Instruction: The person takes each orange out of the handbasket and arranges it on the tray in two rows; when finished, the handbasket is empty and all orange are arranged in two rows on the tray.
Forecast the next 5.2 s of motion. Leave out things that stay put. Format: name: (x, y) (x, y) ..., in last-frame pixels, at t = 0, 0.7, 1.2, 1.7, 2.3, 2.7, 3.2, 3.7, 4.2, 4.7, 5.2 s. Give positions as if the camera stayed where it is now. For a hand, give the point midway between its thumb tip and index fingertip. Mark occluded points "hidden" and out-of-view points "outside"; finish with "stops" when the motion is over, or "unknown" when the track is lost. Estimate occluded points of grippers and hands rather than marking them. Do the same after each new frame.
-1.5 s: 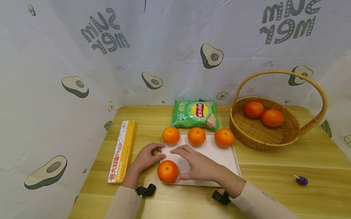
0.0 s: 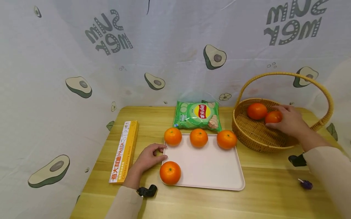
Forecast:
orange: (275, 119) (274, 118) (274, 119) (274, 119) (274, 118) (271, 116) (263, 114) (249, 117) (237, 122) (227, 130) (219, 139)
right hand: (278, 117) (278, 118) (280, 117) (280, 118) (281, 116) (276, 114) (266, 113) (256, 117) (244, 123) (235, 131) (225, 141)

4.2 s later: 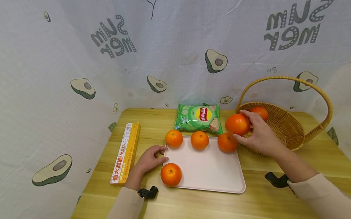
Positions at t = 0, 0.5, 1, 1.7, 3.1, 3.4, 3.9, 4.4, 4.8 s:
orange: (238, 125) (228, 132) (220, 141) (205, 160) (199, 176) stops
right hand: (244, 126) (235, 134) (226, 143) (210, 161) (205, 176) (206, 174) (223, 151) (253, 119) (263, 113)

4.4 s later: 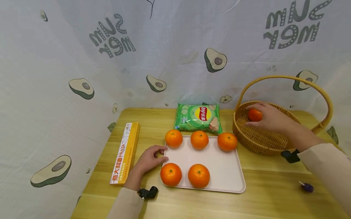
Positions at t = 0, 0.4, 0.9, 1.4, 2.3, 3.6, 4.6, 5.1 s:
orange: (257, 114) (258, 114) (257, 114) (257, 113) (258, 114) (244, 124) (232, 152) (230, 165)
right hand: (253, 118) (263, 113) (263, 114) (262, 114) (265, 114) (250, 125) (231, 154) (229, 160)

